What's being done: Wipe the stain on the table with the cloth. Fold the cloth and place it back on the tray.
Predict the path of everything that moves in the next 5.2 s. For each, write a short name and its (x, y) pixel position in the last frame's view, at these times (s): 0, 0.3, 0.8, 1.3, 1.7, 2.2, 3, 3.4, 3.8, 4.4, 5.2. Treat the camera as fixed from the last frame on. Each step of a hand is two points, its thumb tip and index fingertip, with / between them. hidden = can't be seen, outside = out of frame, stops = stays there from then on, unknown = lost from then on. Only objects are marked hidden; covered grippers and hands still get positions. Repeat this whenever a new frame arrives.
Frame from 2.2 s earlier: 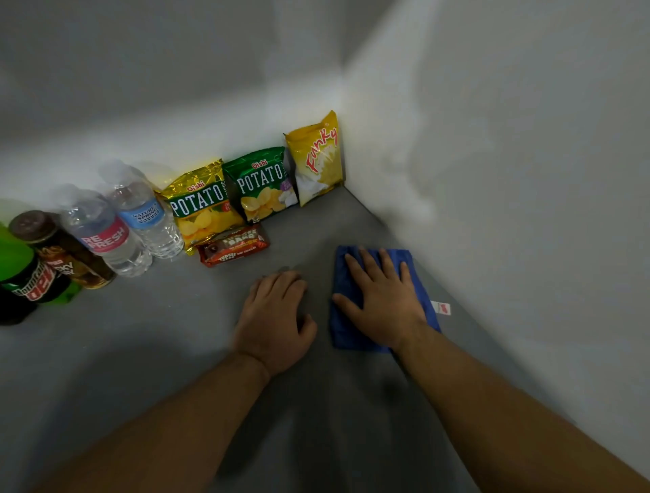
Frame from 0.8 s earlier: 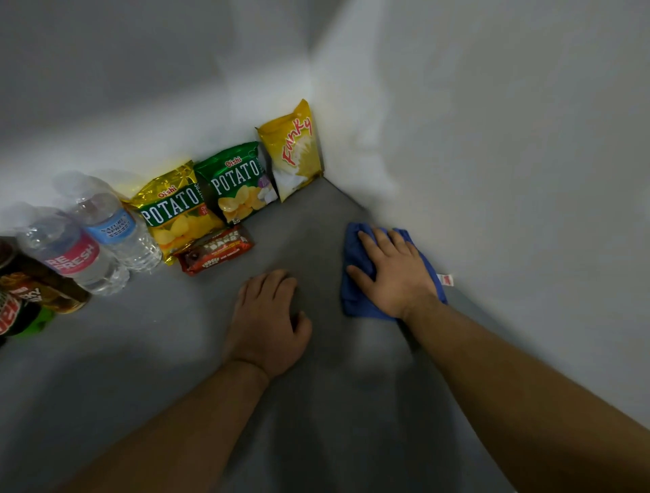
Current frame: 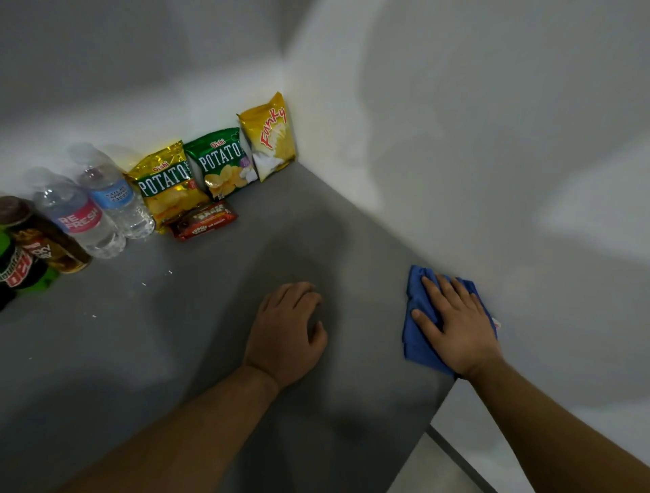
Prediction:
blue cloth: (445, 319) (440, 341) (358, 455) outside outside outside outside outside outside outside (165, 308)
left hand: (315, 327)/(315, 306) (301, 365)/(303, 345) (232, 488)/(234, 465) outside outside outside outside outside outside outside (44, 402)/(57, 364)
right hand: (419, 308)/(427, 275) (414, 332)/(423, 295) (316, 460)/(327, 395) outside outside outside outside outside outside outside (134, 312)/(134, 271)

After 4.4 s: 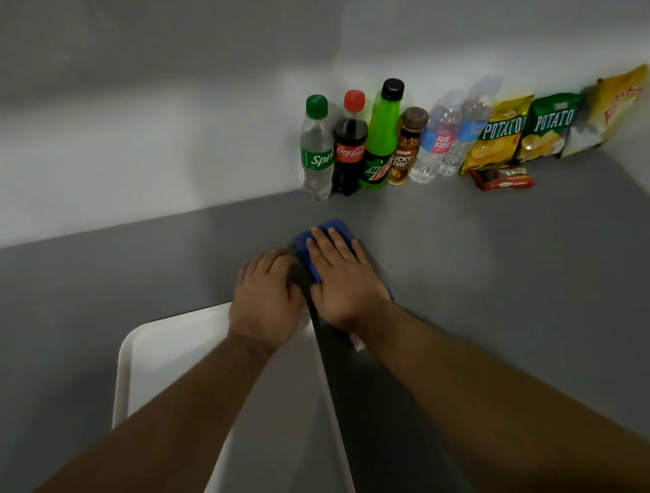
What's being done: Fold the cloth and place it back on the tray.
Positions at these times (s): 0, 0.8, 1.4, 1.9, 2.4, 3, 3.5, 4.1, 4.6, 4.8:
blue cloth: (343, 270) (468, 242) (567, 219) (626, 218) outside outside outside outside (542, 342) (451, 375)
left hand: (287, 288)/(293, 264) (396, 274)/(405, 251) (466, 276)/(481, 257) (479, 291)/(491, 270) (541, 328)/(542, 310) (537, 362)/(537, 339) (441, 358)/(455, 338) (413, 359)/(417, 336) (406, 331)/(408, 310) (388, 314)/(395, 296)
right hand: (315, 279)/(310, 237) (445, 235)/(450, 201) (553, 214)/(541, 186) (611, 203)/(616, 184) outside outside outside/(442, 447) outside (513, 349)/(505, 305) (410, 391)/(394, 336)

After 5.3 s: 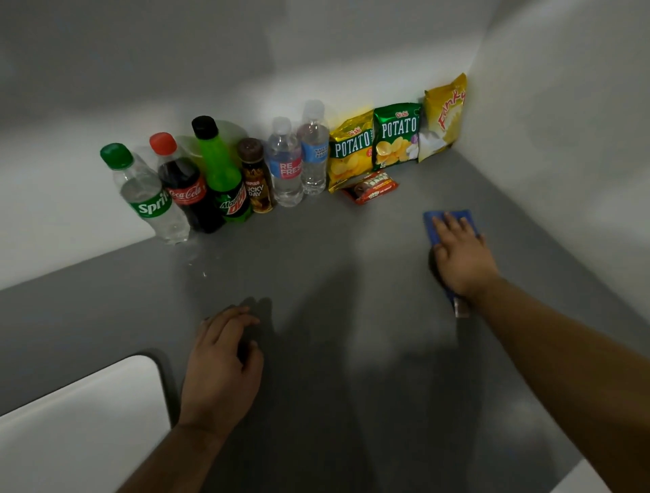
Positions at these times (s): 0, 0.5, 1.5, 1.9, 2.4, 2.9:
blue cloth: (457, 253) (319, 284) (253, 420) outside outside outside
left hand: (250, 347)/(257, 326) (232, 335)/(236, 310) (207, 400)/(202, 393) outside outside outside
right hand: (439, 243)/(439, 219) (289, 283)/(283, 249) (287, 435)/(290, 408) outside outside outside

